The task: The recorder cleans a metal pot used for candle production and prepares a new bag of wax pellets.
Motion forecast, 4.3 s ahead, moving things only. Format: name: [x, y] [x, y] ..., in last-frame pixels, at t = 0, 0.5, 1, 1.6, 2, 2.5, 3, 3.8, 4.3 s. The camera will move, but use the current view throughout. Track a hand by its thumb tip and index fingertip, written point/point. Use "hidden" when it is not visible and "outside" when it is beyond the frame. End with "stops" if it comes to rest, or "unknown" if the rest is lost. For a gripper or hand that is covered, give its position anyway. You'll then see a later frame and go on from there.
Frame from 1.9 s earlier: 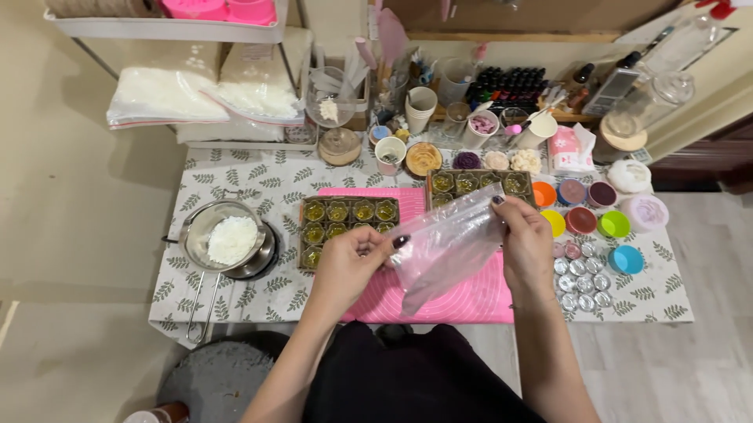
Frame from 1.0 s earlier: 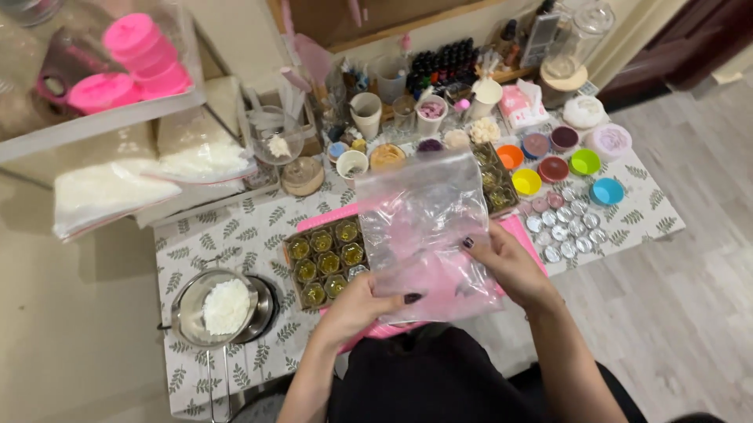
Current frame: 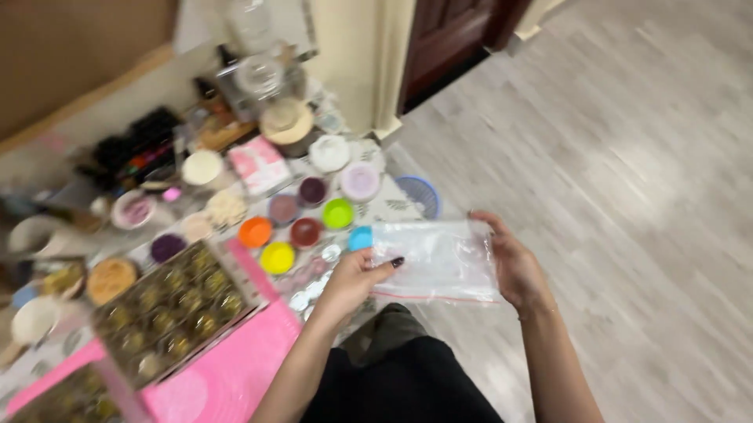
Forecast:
empty clear zip bag: [435, 261] [504, 178] [435, 187] [435, 187] hidden hidden hidden hidden hidden
left hand: [394, 264]/[400, 256] [446, 191]/[416, 167] [405, 205]/[387, 194] [389, 198]/[383, 189] [153, 414]/[156, 402] outside outside outside outside
right hand: [480, 233]/[464, 225] [521, 196]/[523, 187] [457, 222]/[461, 229] [414, 178]/[407, 175] [274, 342]/[277, 353] [170, 393]/[166, 396] outside outside outside

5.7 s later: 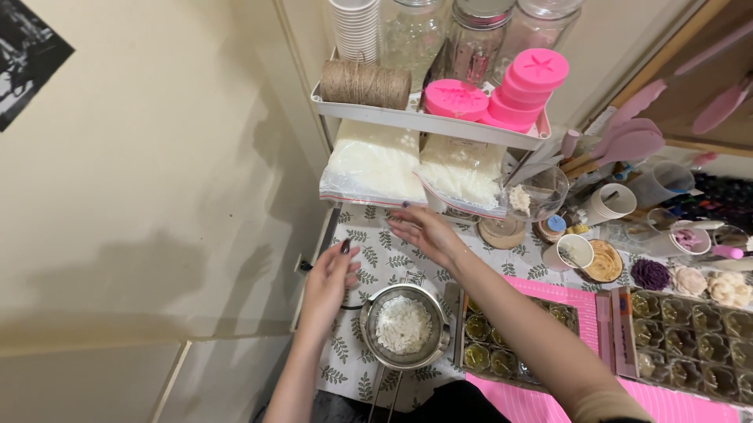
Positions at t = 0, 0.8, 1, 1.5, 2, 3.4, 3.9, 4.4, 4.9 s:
large full bag of white wax pellets: hidden hidden hidden hidden hidden [395, 215] [392, 230] [375, 238] [272, 260]
zip bag of cream wax flakes: [462, 174] [469, 158] [469, 159] [460, 175] stops
left hand: [345, 255]/[346, 244] [371, 154]/[381, 168] [371, 155]/[379, 171] [381, 227]/[372, 216] [367, 203]/[359, 201] [357, 207]/[363, 211] [355, 239]/[346, 250] [338, 224]/[344, 235] [237, 265]/[238, 260]
right hand: [406, 207]/[396, 209] [485, 168]/[464, 171] [484, 171]/[462, 174] [442, 227]/[451, 213] [429, 203]/[431, 214] [441, 205]/[439, 204] [436, 234]/[435, 237] [410, 213]/[407, 225] [304, 266]/[308, 241]

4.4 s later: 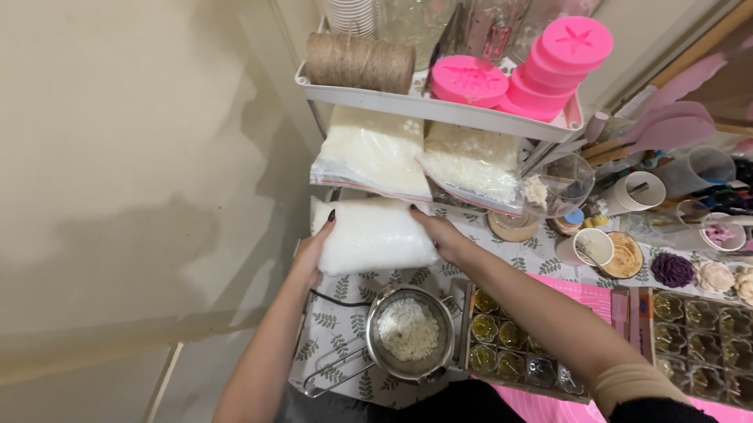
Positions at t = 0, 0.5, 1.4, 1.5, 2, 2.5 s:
large full bag of white wax pellets: [372, 235] [248, 271] outside outside outside outside
left hand: [331, 221]/[338, 231] [210, 277]/[214, 268] outside outside outside outside
right hand: [411, 210]/[407, 222] [286, 282]/[294, 248] outside/[739, 348] outside unknown

